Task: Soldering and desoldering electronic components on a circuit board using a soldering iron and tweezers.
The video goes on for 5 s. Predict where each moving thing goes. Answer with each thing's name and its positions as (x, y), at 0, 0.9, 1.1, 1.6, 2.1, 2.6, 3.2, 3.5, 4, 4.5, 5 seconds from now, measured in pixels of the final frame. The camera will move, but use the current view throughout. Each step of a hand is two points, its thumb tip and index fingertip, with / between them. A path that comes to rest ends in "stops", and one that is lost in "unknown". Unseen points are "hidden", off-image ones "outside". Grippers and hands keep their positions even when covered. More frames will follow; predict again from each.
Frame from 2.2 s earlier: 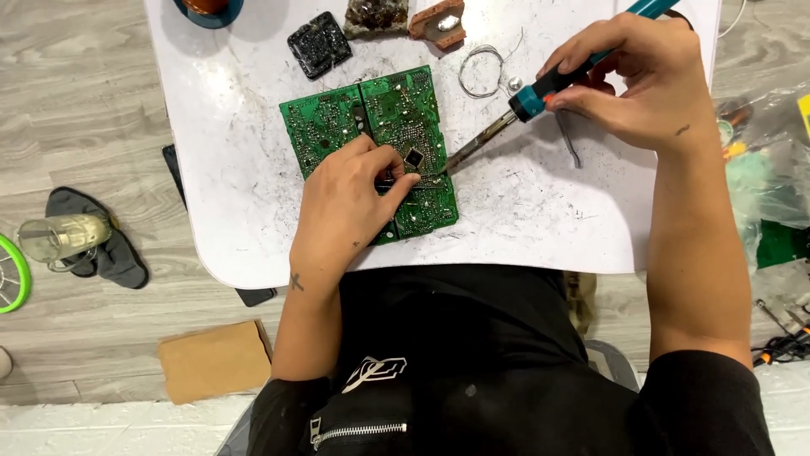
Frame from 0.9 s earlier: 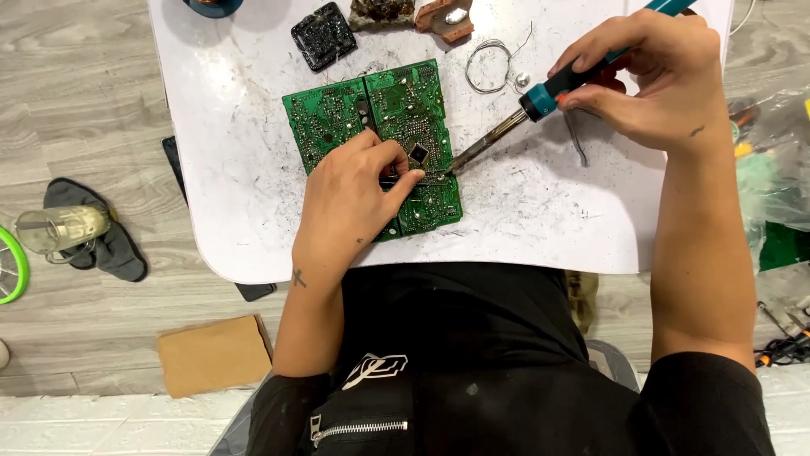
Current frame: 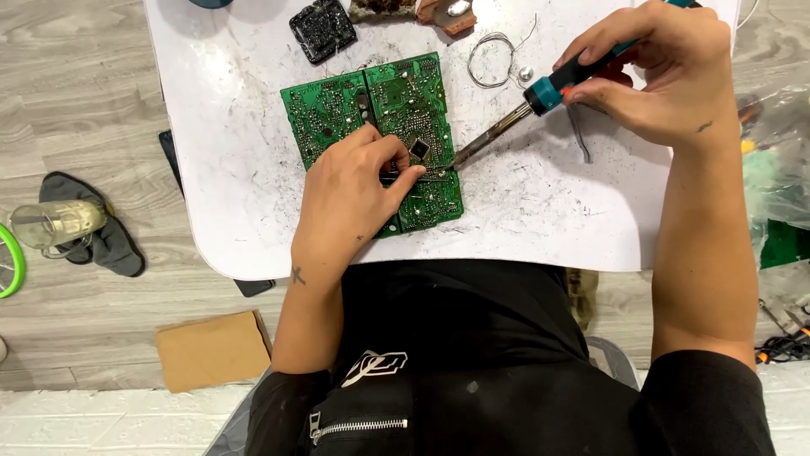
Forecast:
teal soldering iron: (553, 89) (547, 96) (551, 93) (546, 97) (543, 102) (542, 109) (557, 110) (601, 78) (687, 146) (584, 188) (581, 189)
right hand: (561, 101)/(597, 62) (556, 105)/(589, 67) (559, 106)/(594, 66) (554, 108)/(589, 71) (550, 108)/(582, 80) (548, 118)/(584, 91) (563, 119)/(606, 94) (651, 61)/(674, 24) (730, 147)/(737, 106) (606, 188)/(600, 174) (606, 184)/(597, 173)

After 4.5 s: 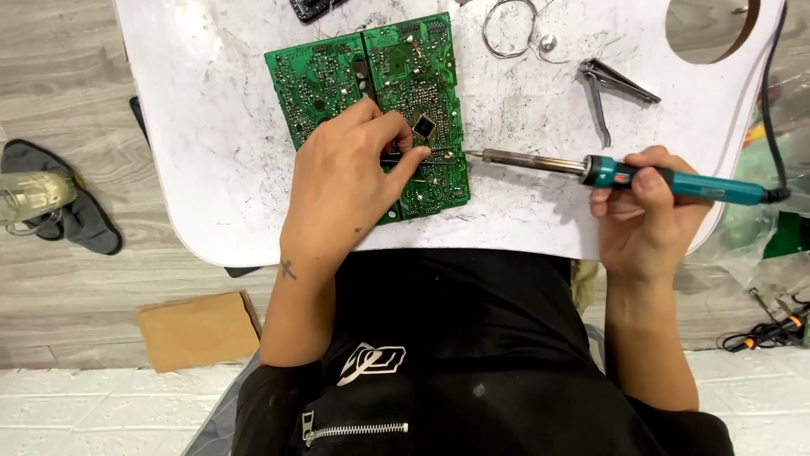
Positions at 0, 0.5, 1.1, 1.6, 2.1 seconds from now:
right hand: (642, 174)/(636, 158) (643, 170)/(633, 157) (658, 165)/(645, 154) (637, 170)/(628, 157) (648, 165)/(637, 154)

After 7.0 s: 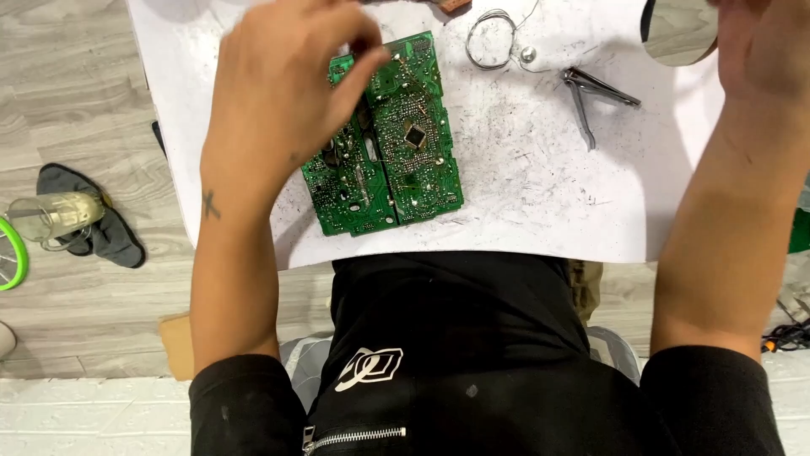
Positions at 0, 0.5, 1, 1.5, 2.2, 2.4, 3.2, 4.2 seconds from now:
left hand: (382, 51)/(361, 48) (383, 167)/(385, 163) (392, 167)/(390, 164) (391, 171)/(391, 165) (389, 172)/(388, 166) stops

